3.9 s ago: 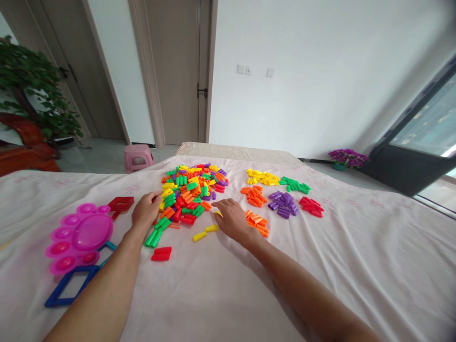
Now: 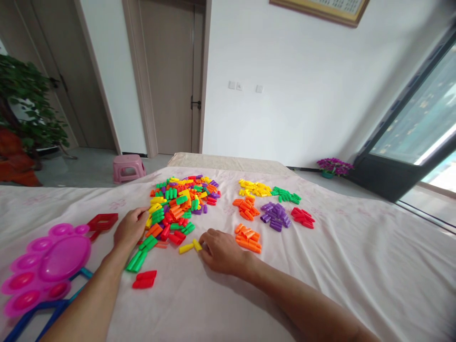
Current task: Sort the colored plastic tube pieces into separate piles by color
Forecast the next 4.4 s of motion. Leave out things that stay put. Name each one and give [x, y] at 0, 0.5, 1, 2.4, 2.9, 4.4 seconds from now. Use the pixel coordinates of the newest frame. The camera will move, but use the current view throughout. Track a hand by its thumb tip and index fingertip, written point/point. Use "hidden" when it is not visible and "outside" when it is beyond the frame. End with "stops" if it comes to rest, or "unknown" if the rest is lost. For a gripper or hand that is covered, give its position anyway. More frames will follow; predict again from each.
yellow tube piece: [197, 245] [233, 194] hidden hidden hidden hidden
yellow tube piece: [186, 248] [186, 248] [186, 248] [187, 247] [225, 207] hidden
right hand: [202, 253]/[201, 246] [234, 204]/[234, 197] [203, 253]/[200, 245] [192, 250]/[192, 246] [230, 208]/[230, 208] [213, 250]/[209, 251]

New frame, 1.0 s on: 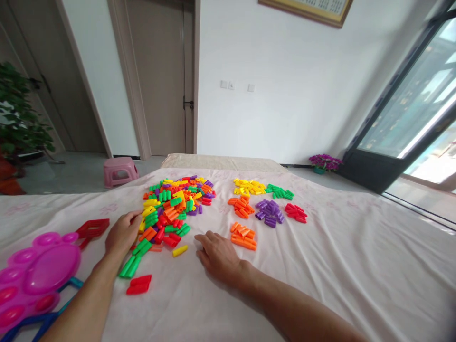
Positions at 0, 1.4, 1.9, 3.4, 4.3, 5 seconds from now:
yellow tube piece: [180, 251] [181, 249] [220, 207] hidden hidden hidden
right hand: [199, 253]/[196, 246] [188, 251]/[188, 247] [225, 207]/[226, 207] [209, 250]/[205, 251] [211, 249]/[205, 251] [191, 217]/[197, 207]

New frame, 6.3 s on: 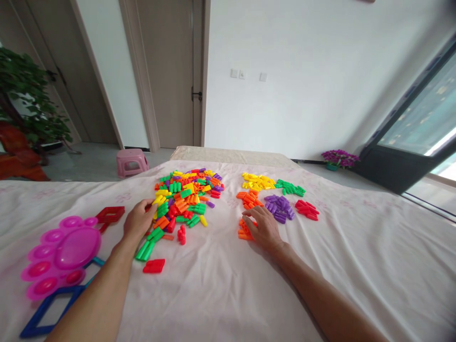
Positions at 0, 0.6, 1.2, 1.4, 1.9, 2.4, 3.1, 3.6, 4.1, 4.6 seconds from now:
red double tube piece: [214, 195] [214, 195] [214, 194] [215, 199] [282, 196] [302, 204] hidden hidden hidden hidden
purple tube piece: hidden hidden hidden hidden hidden [215, 192] [215, 192] [215, 194] [279, 198] [274, 205]
right hand: [246, 218]/[244, 217] [238, 223]/[236, 221] [217, 197]/[213, 192] [217, 200]/[214, 197] [286, 195]/[283, 194] [303, 206]/[303, 200] [238, 198]/[231, 194] [214, 198]/[214, 195] [274, 196]/[274, 195] [271, 205]/[271, 200]

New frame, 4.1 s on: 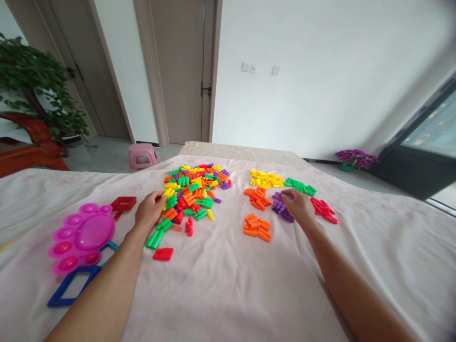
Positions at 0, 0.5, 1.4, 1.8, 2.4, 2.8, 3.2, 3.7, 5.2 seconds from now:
purple tube piece: [225, 186] [225, 186] [225, 193] [266, 189] hidden hidden hidden hidden hidden
purple tube piece: [217, 199] [217, 199] [217, 199] [217, 199] [217, 199] [218, 201] [239, 209] [266, 220] [266, 220]
green tube pieces: [155, 239] [155, 239] [155, 239] [155, 239] [155, 239] [155, 239] [155, 239] [154, 239] [175, 225]
left hand: [165, 197]/[164, 195] [165, 197]/[164, 195] [165, 197]/[165, 195] [165, 196]/[164, 195] [165, 197]/[165, 195] [165, 197]/[164, 195] [164, 197]/[165, 194] [162, 206]/[160, 192] [155, 210]/[159, 206]
right hand: [282, 194]/[282, 193] [279, 204]/[279, 198] [226, 195]/[225, 191] [264, 192]/[265, 189] [232, 203]/[228, 199] [223, 200]/[223, 201] [286, 196]/[287, 194] [215, 240]/[211, 230] [217, 239]/[212, 231]

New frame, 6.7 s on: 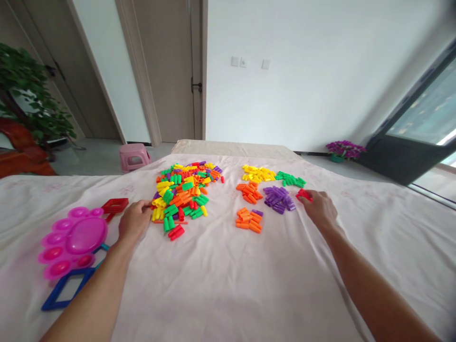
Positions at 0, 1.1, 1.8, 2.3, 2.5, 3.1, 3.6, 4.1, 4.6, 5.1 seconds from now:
purple tube piece: [257, 213] [257, 213] [257, 213] [259, 208] [261, 208] [269, 207] stops
yellow tube piece: [204, 211] [204, 211] [204, 211] [204, 211] [204, 211] [204, 211] [210, 208] [257, 182] hidden hidden

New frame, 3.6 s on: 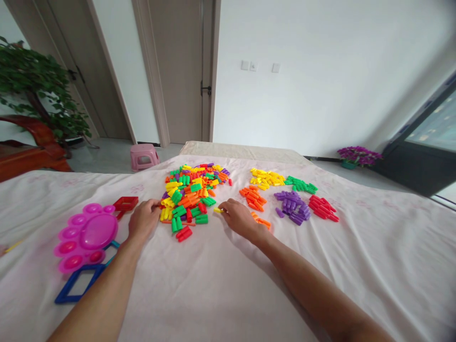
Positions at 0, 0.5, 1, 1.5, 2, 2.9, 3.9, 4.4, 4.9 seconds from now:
yellow tube piece: [218, 211] [265, 187] hidden hidden hidden hidden hidden hidden hidden
right hand: [226, 211]/[221, 210] [268, 189]/[263, 186] [261, 186]/[254, 181] [255, 186]/[249, 181] [232, 188]/[227, 186] [323, 199]/[322, 195] unknown

